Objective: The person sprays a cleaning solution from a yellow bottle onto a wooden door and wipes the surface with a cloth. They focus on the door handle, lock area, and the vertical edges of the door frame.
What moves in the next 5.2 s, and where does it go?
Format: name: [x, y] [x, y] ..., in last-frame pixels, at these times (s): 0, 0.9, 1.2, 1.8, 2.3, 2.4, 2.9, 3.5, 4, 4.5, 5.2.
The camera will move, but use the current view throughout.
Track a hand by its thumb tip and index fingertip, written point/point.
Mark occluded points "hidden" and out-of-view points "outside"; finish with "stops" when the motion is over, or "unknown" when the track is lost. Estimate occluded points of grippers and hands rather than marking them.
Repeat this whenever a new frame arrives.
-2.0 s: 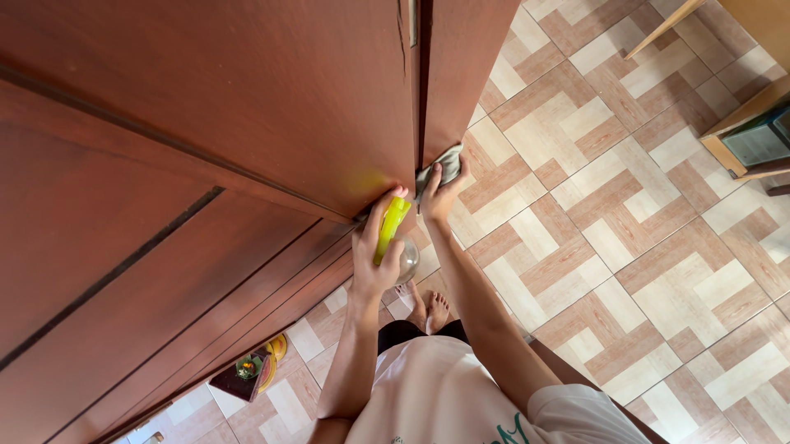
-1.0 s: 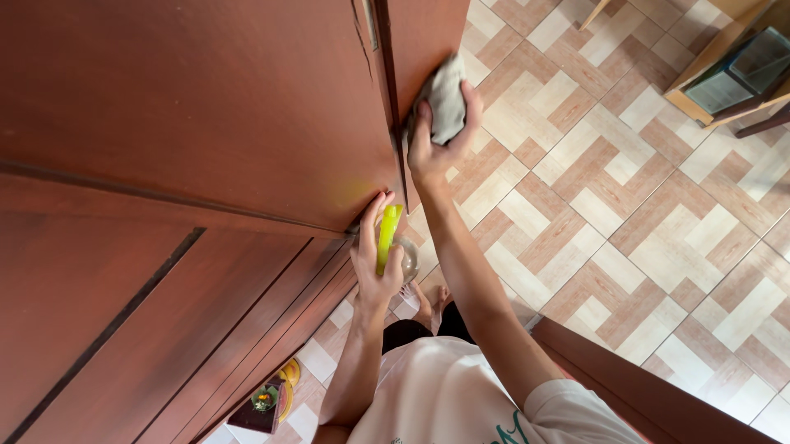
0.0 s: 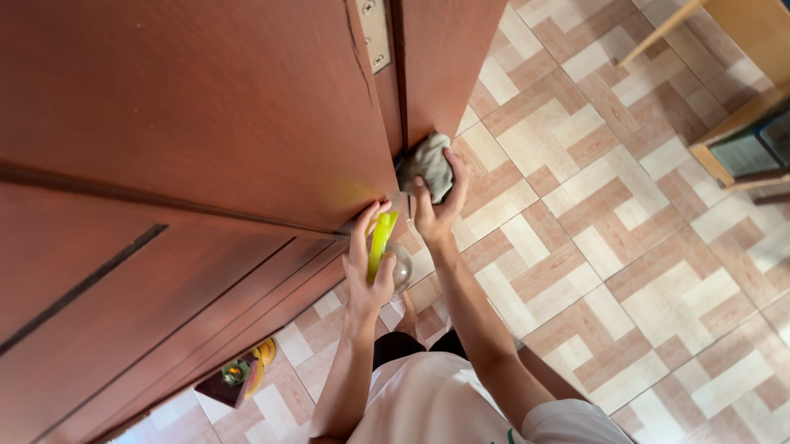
clear spray bottle with yellow trigger head: [386, 253] [427, 237] [424, 231] [431, 230] [443, 222] [446, 220] [461, 206] [460, 212] [472, 234] [472, 293] [452, 375]
grey cleaning cloth: [427, 166] [428, 188] [444, 204] [490, 128] [459, 155] [459, 157] [467, 159] [474, 172] [472, 168] [512, 179] [424, 290]
left hand: [384, 253]/[375, 206] [423, 239]/[403, 198] [422, 236]/[401, 192] [428, 234]/[411, 191] [438, 223]/[426, 181] [442, 221]/[430, 178] [454, 206]/[451, 162] [453, 211]/[449, 166] [464, 234]/[456, 188] [466, 288]/[447, 247] [445, 388]/[434, 339]
right hand: [421, 177]/[447, 151] [425, 197]/[426, 177] [440, 206]/[443, 185] [475, 135]/[512, 115] [449, 167]/[473, 149] [447, 169]/[468, 151] [455, 172]/[471, 152] [466, 177]/[497, 164] [472, 170]/[490, 153] [537, 182]/[539, 146] [438, 279]/[416, 266]

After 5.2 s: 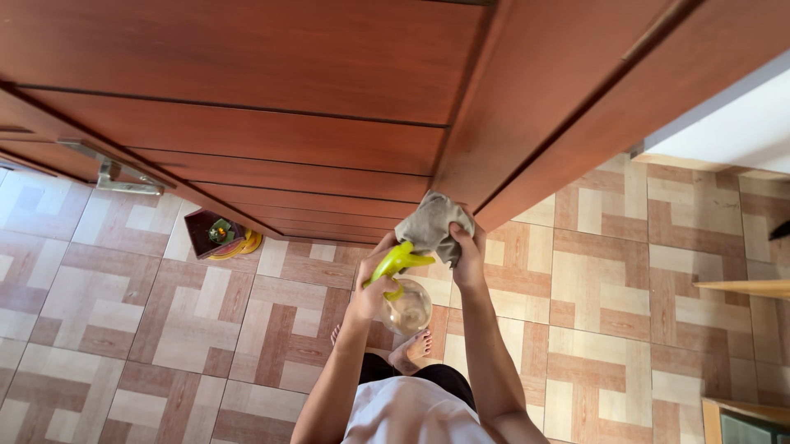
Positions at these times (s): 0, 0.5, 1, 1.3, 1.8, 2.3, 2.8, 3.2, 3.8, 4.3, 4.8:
clear spray bottle with yellow trigger head: [402, 286] [354, 282] [296, 274] [248, 274] [188, 281] [186, 282] [199, 281] [211, 289] [240, 260] [245, 240] [214, 261]
grey cleaning cloth: [436, 226] [392, 225] [382, 216] [343, 207] [290, 219] [294, 227] [276, 223] [260, 236] [267, 222] [289, 202] [250, 191]
left hand: [391, 286]/[413, 255] [355, 282]/[374, 246] [297, 275]/[312, 223] [248, 277]/[259, 221] [188, 284]/[195, 225] [185, 286]/[182, 230] [201, 285]/[188, 231] [206, 286]/[203, 245] [245, 260]/[233, 230] [247, 240]/[242, 212] [216, 263]/[213, 234]
right hand: [454, 226]/[446, 207] [395, 237]/[403, 202] [393, 215]/[396, 195] [359, 202]/[349, 186] [294, 219]/[297, 192] [300, 230]/[295, 203] [287, 223]/[284, 195] [267, 232]/[269, 196] [273, 235]/[263, 219] [277, 228]/[277, 212] [245, 207]/[232, 201]

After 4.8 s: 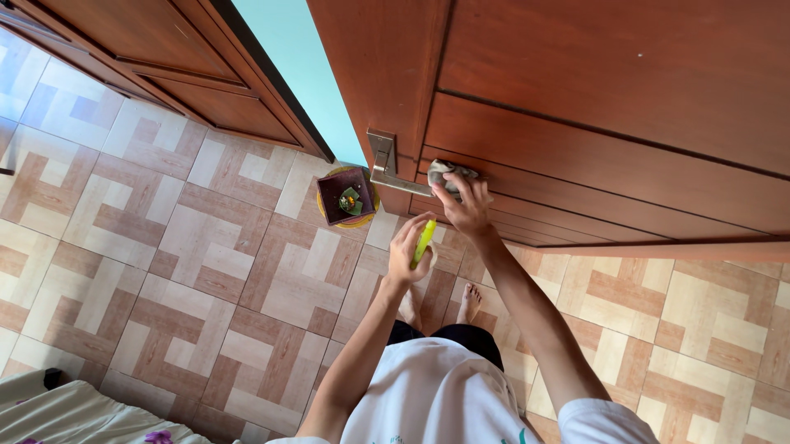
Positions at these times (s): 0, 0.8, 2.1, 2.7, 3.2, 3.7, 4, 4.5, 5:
clear spray bottle with yellow trigger head: [425, 247] [413, 240] [468, 243] [525, 262] [570, 282] [587, 291] [592, 296] [599, 301] [579, 293]
grey cleaning cloth: [449, 178] [432, 168] [516, 202] [600, 234] [661, 261] [702, 273] [657, 263] [660, 264] [692, 268]
left hand: [423, 248]/[429, 221] [411, 243]/[417, 213] [463, 244]/[481, 216] [519, 262]/[544, 239] [561, 280]/[591, 258] [578, 290]/[606, 267] [584, 294]/[611, 271] [590, 300]/[618, 276] [570, 294]/[595, 268]
right hand: [435, 192]/[435, 186] [423, 186]/[451, 170] [516, 211]/[522, 197] [598, 241]/[616, 231] [663, 270]/[685, 264] [697, 278]/[730, 273] [658, 271]/[674, 261] [661, 274]/[674, 264] [683, 266]/[731, 275]

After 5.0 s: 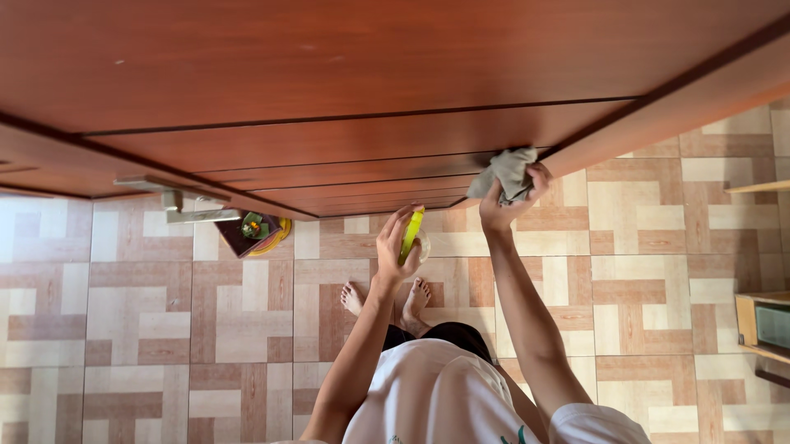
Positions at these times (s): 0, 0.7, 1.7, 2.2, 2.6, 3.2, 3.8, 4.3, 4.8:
clear spray bottle with yellow trigger head: [415, 238] [338, 251] [250, 271] [256, 264] [283, 253] [325, 251] [381, 264] [400, 253] [401, 255]
grey cleaning cloth: [506, 174] [402, 188] [303, 205] [307, 212] [384, 201] [417, 228] [429, 217] [437, 217] [435, 225]
left hand: [410, 242]/[417, 210] [338, 254]/[334, 223] [251, 275]/[240, 245] [255, 266]/[247, 236] [282, 258]/[279, 225] [322, 254]/[328, 221] [377, 255]/[404, 230] [395, 249]/[414, 223] [401, 250]/[421, 227]
right hand: [503, 174]/[532, 167] [387, 191]/[413, 180] [303, 211]/[304, 194] [319, 217]/[301, 205] [384, 202]/[385, 188] [425, 219]/[422, 204] [428, 230]/[433, 213] [451, 227]/[453, 218] [447, 240]/[446, 202]

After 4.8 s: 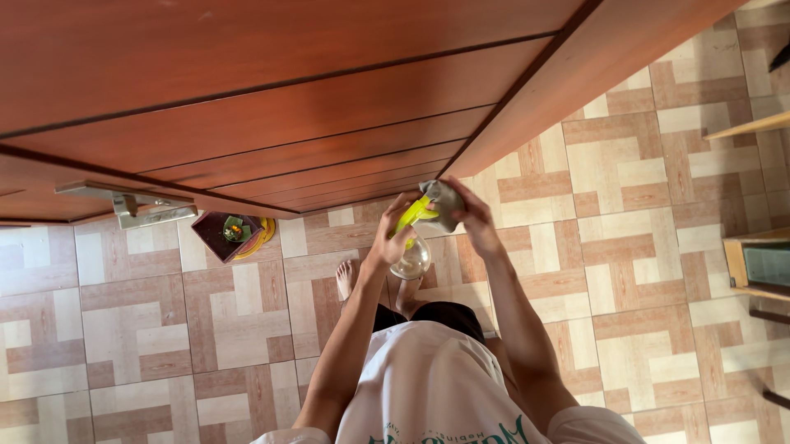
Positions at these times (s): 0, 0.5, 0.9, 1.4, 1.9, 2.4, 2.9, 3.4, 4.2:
clear spray bottle with yellow trigger head: [412, 237] [404, 238] [391, 225] [387, 222] [376, 197] [375, 184] [376, 177] [378, 176] [358, 179]
grey cleaning cloth: [442, 203] [439, 217] [448, 225] [435, 210] [440, 165] [433, 146] [437, 148] [433, 154] [418, 155]
left hand: [412, 231]/[429, 207] [402, 228]/[422, 199] [406, 212]/[413, 198] [406, 206]/[408, 201] [379, 199]/[393, 176] [375, 184]/[390, 165] [376, 178]/[390, 160] [379, 175]/[391, 158] [356, 184]/[367, 163]
right hand: [455, 217]/[450, 179] [448, 213]/[455, 196] [468, 229]/[468, 209] [441, 207]/[457, 197] [437, 168]/[471, 170] [431, 161]/[439, 146] [437, 165]/[442, 148] [434, 169]/[443, 149] [418, 164]/[410, 154]

